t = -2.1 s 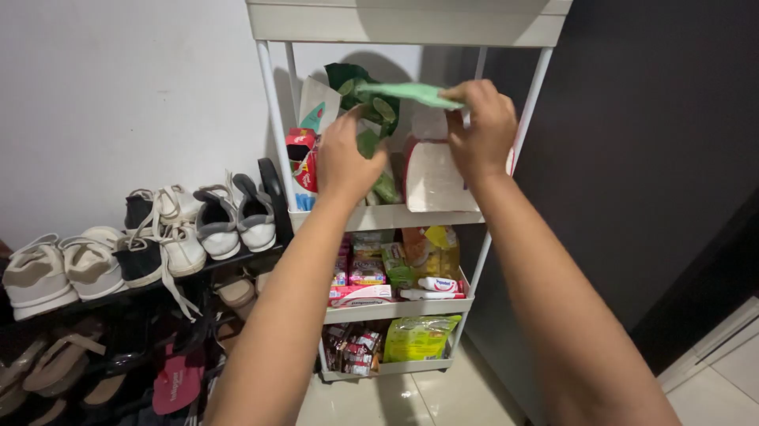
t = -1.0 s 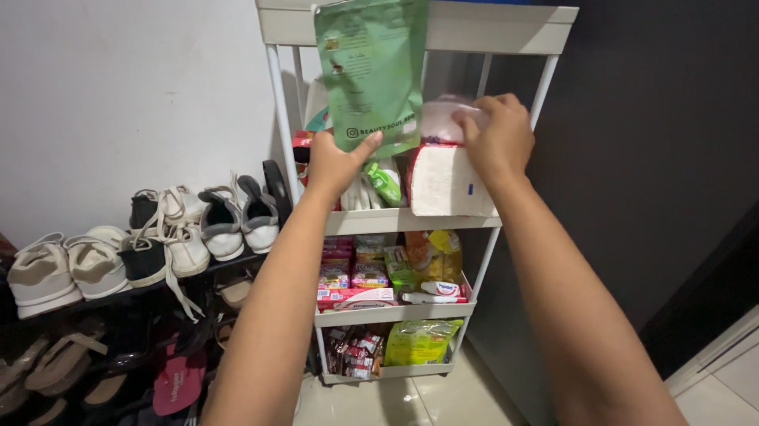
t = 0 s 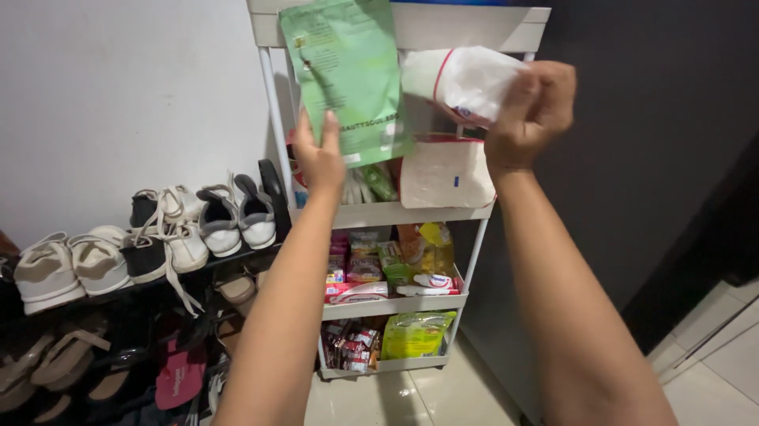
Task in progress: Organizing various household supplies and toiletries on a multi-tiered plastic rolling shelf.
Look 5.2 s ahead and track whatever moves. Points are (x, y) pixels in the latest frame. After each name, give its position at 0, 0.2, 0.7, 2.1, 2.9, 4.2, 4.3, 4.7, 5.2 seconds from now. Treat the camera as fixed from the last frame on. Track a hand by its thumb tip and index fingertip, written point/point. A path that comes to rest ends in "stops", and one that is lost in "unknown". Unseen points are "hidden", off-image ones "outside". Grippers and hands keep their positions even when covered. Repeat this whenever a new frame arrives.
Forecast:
light green pouch: (346, 80) (345, 84) (329, 69) (253, 84) (261, 91) (262, 94) (261, 95) (268, 99) (270, 95)
white and pink cotton pack: (465, 85) (480, 61) (410, 95) (335, 88) (340, 95) (342, 94) (341, 94) (347, 96) (349, 98)
red and yellow facial tissue pack: (446, 173) (446, 173) (446, 173) (459, 124) (449, 154) (442, 130) (448, 130) (445, 121) (440, 127)
left hand: (330, 110)/(325, 99) (321, 114)/(310, 103) (317, 110)/(340, 101) (348, 127)/(319, 109) (354, 135)/(327, 120) (355, 138)/(327, 123) (356, 137)/(330, 123) (360, 141)/(335, 125) (360, 144)/(335, 126)
right hand: (527, 66)/(518, 77) (575, 65)/(550, 81) (410, 167)/(416, 168) (442, 131)/(505, 91) (429, 165)/(475, 96) (419, 122)/(474, 50) (433, 127)/(466, 76) (428, 139)/(491, 91) (414, 171)/(460, 128)

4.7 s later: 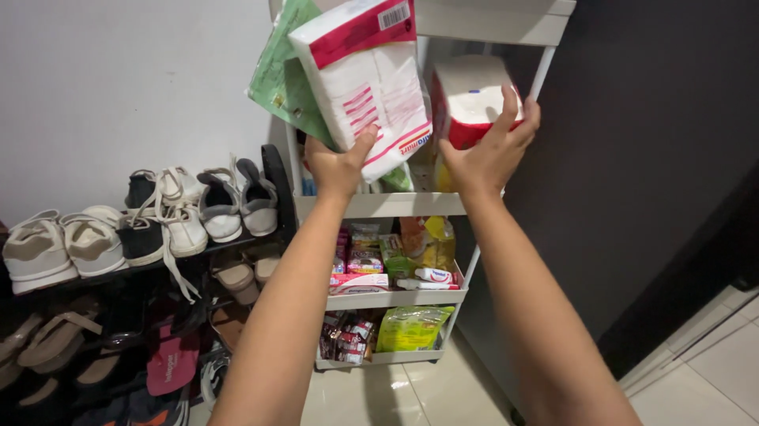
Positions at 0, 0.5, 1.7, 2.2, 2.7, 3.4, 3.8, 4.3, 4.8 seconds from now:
light green pouch: (282, 80) (285, 77) (258, 73) (268, 78) (298, 89) (297, 86) (312, 87) (313, 85) (315, 103)
white and pink cotton pack: (364, 83) (366, 84) (342, 75) (351, 81) (377, 98) (373, 99) (388, 115) (405, 118) (504, 126)
green and white baby wipes pack: (398, 179) (398, 179) (392, 172) (430, 151) (463, 154) (470, 151) (460, 148) (488, 153) (488, 153)
left hand: (374, 130)/(348, 112) (374, 132)/(348, 113) (359, 120)/(324, 108) (363, 128)/(328, 110) (385, 143)/(362, 127) (378, 146)/(349, 126) (385, 156)/(365, 135) (346, 136)/(345, 139) (308, 122)/(314, 128)
right hand: (441, 132)/(510, 87) (423, 164)/(473, 123) (378, 193)/(395, 129) (447, 131)/(451, 109) (482, 127)/(482, 112) (434, 147)/(461, 96) (443, 160)/(477, 102) (421, 154)/(428, 119) (480, 116)/(478, 101)

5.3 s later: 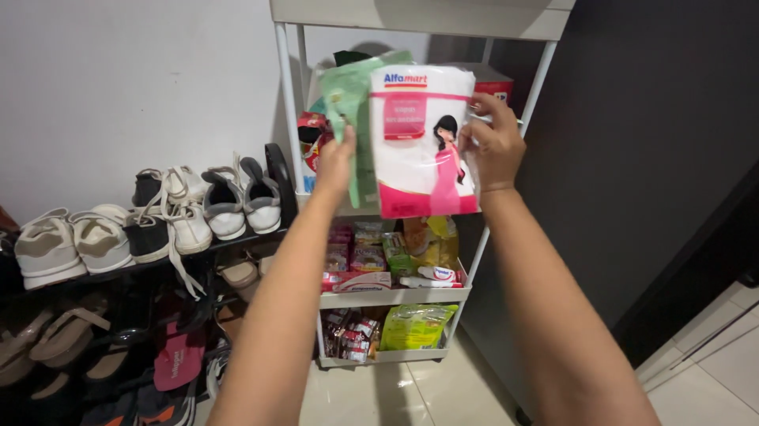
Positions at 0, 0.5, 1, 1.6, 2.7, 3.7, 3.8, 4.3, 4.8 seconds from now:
light green pouch: (350, 112) (333, 84) (321, 83) (323, 107) (319, 110) (423, 87) (418, 98) (449, 97) (470, 142)
white and pink cotton pack: (423, 140) (408, 133) (398, 135) (408, 93) (416, 120) (416, 104) stops
left hand: (350, 127)/(359, 149) (391, 137)/(378, 120) (371, 136)/(353, 134) (304, 117)/(311, 130) (299, 118)/(310, 133) (406, 142)/(402, 114) (423, 160)/(404, 99) (424, 159)/(394, 104) (439, 171)/(422, 126)
right hand: (462, 131)/(468, 131) (485, 100)/(466, 85) (417, 133)/(444, 75) (403, 126)/(448, 88) (398, 176)/(408, 163) (429, 94)/(436, 86) (448, 89)/(425, 87) (443, 103)/(469, 86) (475, 146)/(474, 121)

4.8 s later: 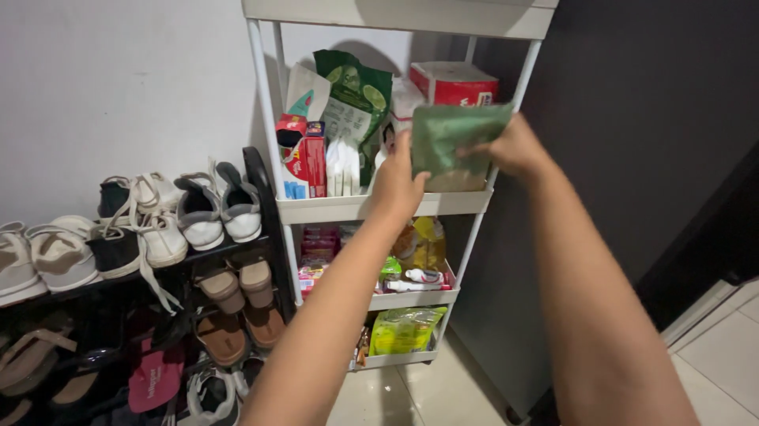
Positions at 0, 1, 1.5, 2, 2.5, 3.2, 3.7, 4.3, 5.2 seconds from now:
stack of white wrapped pads: (343, 168) (343, 168) (343, 168) (339, 164) (353, 141) (350, 127) (325, 108) (336, 119) (288, 102)
purple HIT box: (315, 128) (315, 128) (315, 128) (315, 128) (315, 128) (315, 128) (355, 189) (357, 187) (342, 172)
slim red box: (317, 166) (317, 166) (317, 166) (319, 158) hidden hidden hidden hidden (330, 175)
left hand: (426, 175)/(408, 129) (420, 168)/(411, 121) (411, 157)/(402, 113) (300, 138)/(308, 126) (329, 152)/(331, 143) (365, 158)/(339, 132) (349, 140)/(333, 129) (355, 151)/(338, 138) (320, 134)/(295, 124)
right hand: (462, 150)/(461, 125) (438, 132)/(457, 96) (425, 152)/(449, 104) (323, 187)/(359, 140) (356, 162)/(367, 126) (385, 131)/(400, 81) (357, 182)/(386, 185) (360, 201)/(393, 187) (343, 150)/(336, 158)

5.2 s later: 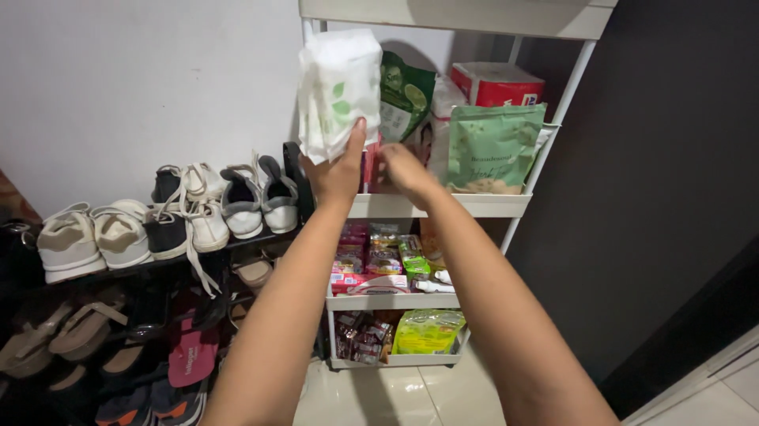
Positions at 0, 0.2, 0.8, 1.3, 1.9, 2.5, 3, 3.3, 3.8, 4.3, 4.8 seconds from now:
stack of white wrapped pads: (339, 95) (373, 93) (399, 129) (402, 151) (384, 152) (384, 148) (386, 154) (375, 154) (379, 151) (377, 147) (381, 142)
white wrapped pad: hidden hidden hidden hidden (416, 138) (431, 179) hidden hidden hidden hidden hidden
white wrapped pad: hidden hidden hidden hidden hidden hidden hidden (417, 146) (423, 175) hidden hidden
white wrapped pad: hidden hidden hidden hidden hidden hidden hidden hidden hidden (398, 148) (416, 166)
slim red box: (370, 168) (365, 164) (345, 149) stops
left hand: (363, 127)/(339, 117) (395, 130)/(378, 116) (406, 153)/(389, 134) (416, 177)/(379, 137) (418, 180)/(371, 118) (404, 171)/(369, 119) (407, 166)/(383, 118) (390, 157)/(366, 120) (392, 153)/(364, 117) (398, 156)/(379, 119) (399, 146)/(365, 114)
right hand: (381, 145)/(374, 153) (370, 167)/(365, 160) (422, 139)/(418, 113) (409, 160)/(413, 120) (413, 145)/(419, 129) (445, 169)/(448, 168) (403, 148)/(407, 134) (425, 142)/(418, 123) (436, 176)/(435, 174) (390, 137)/(402, 115) (430, 160)/(422, 158)

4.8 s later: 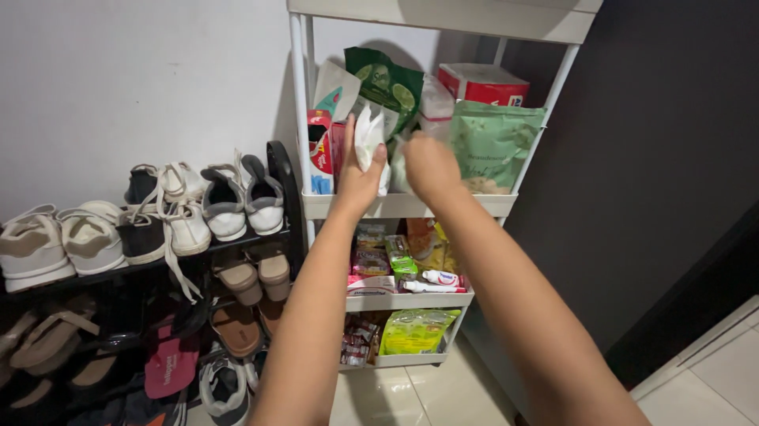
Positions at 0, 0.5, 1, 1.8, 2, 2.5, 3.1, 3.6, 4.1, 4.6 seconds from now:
stack of white wrapped pads: (370, 142) (370, 141) (366, 146) (375, 156) (380, 167) (392, 172) (407, 178) stops
white wrapped pad: hidden hidden (395, 154) (405, 179) hidden hidden hidden hidden hidden hidden
purple HIT box: hidden hidden (353, 138) (353, 138) (353, 138) (353, 138) (354, 154) (372, 140) (370, 165) (378, 161)
left hand: (384, 145)/(349, 114) (388, 146)/(355, 114) (399, 162)/(363, 117) (380, 146)/(373, 122) (363, 143)/(381, 126) (388, 156)/(383, 163) (342, 152)/(345, 143) (370, 153)/(345, 119) (335, 149)/(333, 112) (348, 163)/(345, 120)
right hand: (415, 160)/(406, 158) (400, 140)/(400, 141) (399, 152)/(397, 125) (386, 118)/(394, 134) (384, 141)/(392, 137) (399, 172)/(404, 166) (350, 156)/(351, 111) (378, 127)/(388, 83) (381, 150)/(364, 120) (391, 148)/(381, 123)

